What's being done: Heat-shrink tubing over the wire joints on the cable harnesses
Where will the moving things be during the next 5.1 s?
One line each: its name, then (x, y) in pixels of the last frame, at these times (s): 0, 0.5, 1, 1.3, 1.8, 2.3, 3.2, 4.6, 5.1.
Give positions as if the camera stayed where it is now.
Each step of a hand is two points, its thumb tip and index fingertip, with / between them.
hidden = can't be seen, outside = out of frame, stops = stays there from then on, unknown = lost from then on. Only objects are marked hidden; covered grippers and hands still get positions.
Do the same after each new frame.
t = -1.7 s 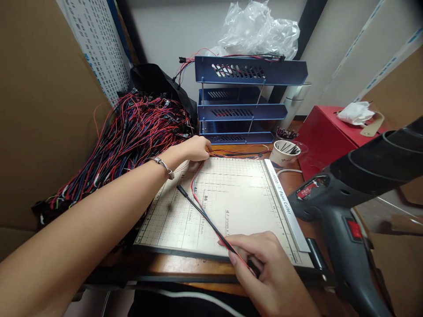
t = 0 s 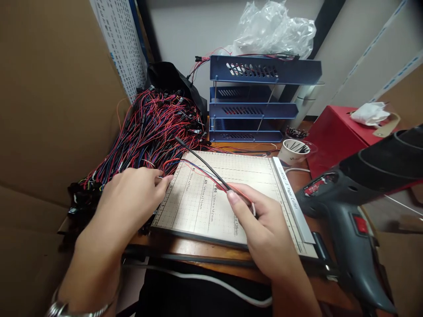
red, blue and black cable harness: (206, 173) (207, 175) (211, 183) (214, 184) (216, 183) (217, 193) (215, 200) stops
left hand: (170, 177)/(159, 187) (223, 180)/(226, 182) (217, 187)/(218, 203) (232, 198)/(216, 180) (229, 203)/(215, 180) (234, 199)/(228, 181) (235, 197)/(229, 206) stops
right hand: (228, 190)/(211, 187) (226, 200)/(210, 195) (243, 201)/(239, 198) (245, 202)/(238, 198) (245, 199)/(240, 200) (245, 205)/(240, 205) (240, 207)/(237, 208) (241, 204)/(238, 206) (237, 208)/(236, 211)

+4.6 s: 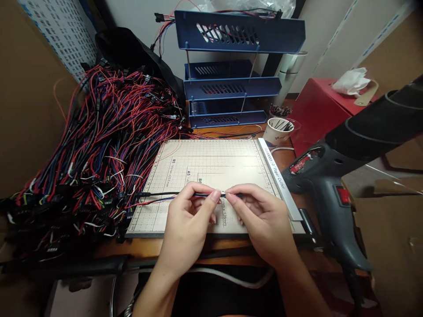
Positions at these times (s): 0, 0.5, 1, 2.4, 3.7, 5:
right hand: (227, 194)/(223, 197) (223, 199)/(222, 202) (231, 193)/(230, 195) (233, 193)/(228, 193) (222, 204)/(223, 208) (227, 195)/(226, 196)

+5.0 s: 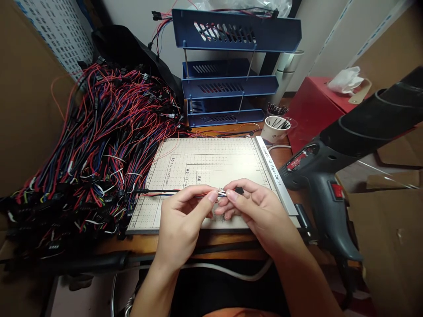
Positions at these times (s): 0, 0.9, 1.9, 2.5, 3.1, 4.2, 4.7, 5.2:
red, blue and black cable harness: (197, 195) (197, 195) (198, 194) (198, 196) (182, 202) (196, 199) (202, 174) (202, 211)
left hand: (218, 193)/(220, 194) (216, 191)/(218, 195) (222, 191)/(224, 197) (224, 191)/(226, 196) (223, 200)/(230, 201) (217, 194)/(221, 191) (226, 220)/(224, 217) (228, 205)/(238, 197)
right hand: (225, 191)/(224, 192) (230, 191)/(226, 192) (224, 195)/(227, 197) (227, 194)/(229, 203) (235, 191)/(233, 195) (234, 198)/(234, 201) (255, 180)/(254, 186) (244, 192)/(245, 198)

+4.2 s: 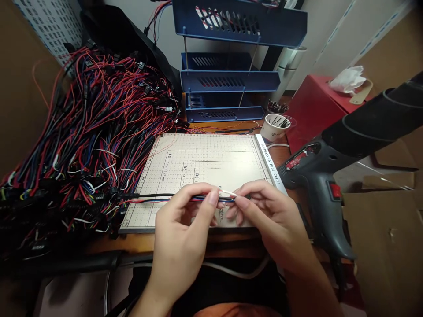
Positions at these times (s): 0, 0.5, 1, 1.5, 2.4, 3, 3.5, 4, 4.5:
red, blue and black cable harness: (194, 198) (201, 172) (200, 211) (198, 211) (201, 205) (198, 206) (199, 206) (200, 204) (200, 202)
left hand: (217, 193)/(221, 190) (227, 220)/(225, 217) (228, 205)/(238, 197) (224, 200)/(231, 197) (218, 194)/(226, 200) (217, 196)/(226, 203) (220, 199)/(228, 204) (220, 197)/(227, 193) (216, 199)/(222, 206)
right hand: (234, 197)/(234, 201) (257, 179)/(256, 185) (245, 191)/(246, 197) (233, 194)/(235, 191) (231, 197)/(234, 199) (232, 196)/(232, 204) (233, 196)/(233, 203) (237, 193)/(234, 200) (236, 196)/(233, 202)

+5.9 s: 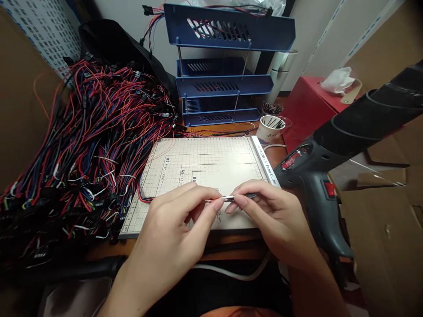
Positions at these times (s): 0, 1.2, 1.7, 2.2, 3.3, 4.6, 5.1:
left hand: (216, 201)/(225, 209) (220, 204)/(229, 211) (216, 206)/(229, 207) (212, 204)/(225, 209) (213, 196)/(218, 204) stops
right hand: (234, 195)/(231, 200) (232, 194)/(232, 206) (233, 197)/(233, 209) (230, 202)/(229, 204) (227, 193)/(224, 201) (223, 195)/(220, 203) (223, 195)/(218, 202)

